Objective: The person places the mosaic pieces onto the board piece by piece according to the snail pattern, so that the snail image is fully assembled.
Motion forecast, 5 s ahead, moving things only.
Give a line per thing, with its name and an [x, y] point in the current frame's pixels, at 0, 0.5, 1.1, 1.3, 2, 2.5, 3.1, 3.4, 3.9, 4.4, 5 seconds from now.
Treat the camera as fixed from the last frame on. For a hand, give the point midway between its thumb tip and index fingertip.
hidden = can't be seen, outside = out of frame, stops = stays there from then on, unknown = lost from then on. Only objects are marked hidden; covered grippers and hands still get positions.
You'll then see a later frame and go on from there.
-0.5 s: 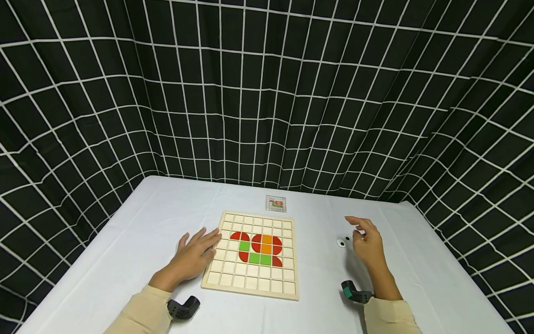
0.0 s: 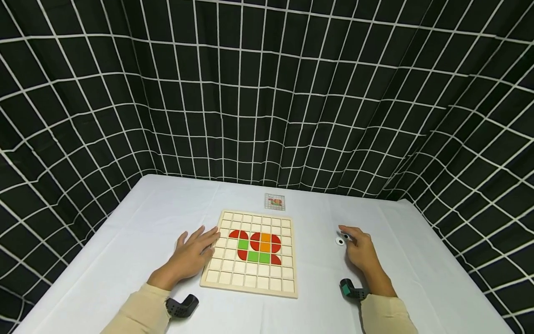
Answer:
white round eye piece with black pupil: [345, 236] [345, 238] [345, 240] [345, 240] [345, 240] [341, 228] [320, 215] [305, 211] [277, 207] [256, 210] [249, 220]
right hand: [352, 234] [351, 236] [352, 238] [352, 238] [351, 241] [346, 228] [324, 217] [308, 212] [280, 208] [260, 210] [252, 221]

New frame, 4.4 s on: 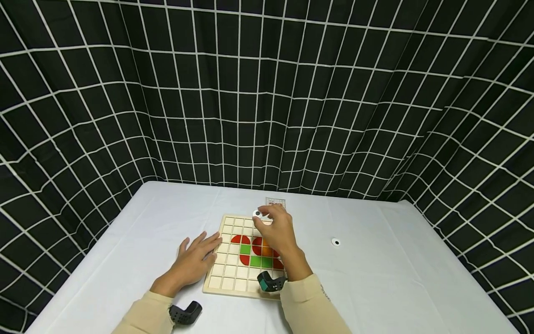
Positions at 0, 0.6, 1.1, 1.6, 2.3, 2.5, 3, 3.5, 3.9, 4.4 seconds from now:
white round eye piece with black pupil: [257, 214] [251, 225] [249, 229] stops
right hand: [261, 214] [254, 226] [251, 230] [251, 229] [268, 209] [275, 207] [307, 207] [344, 215] [346, 227] [339, 240]

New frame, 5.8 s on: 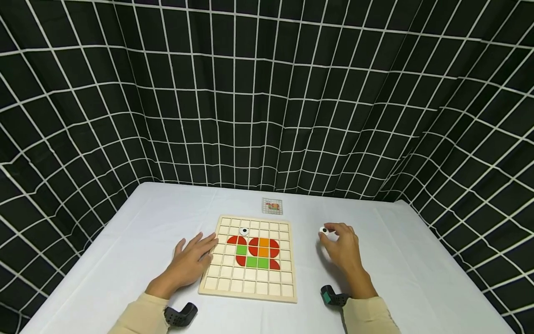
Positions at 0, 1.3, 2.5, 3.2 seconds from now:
white round eye piece with black pupil: [324, 230] [256, 211] [235, 228] [233, 229]
right hand: [328, 231] [260, 209] [236, 228] [236, 228]

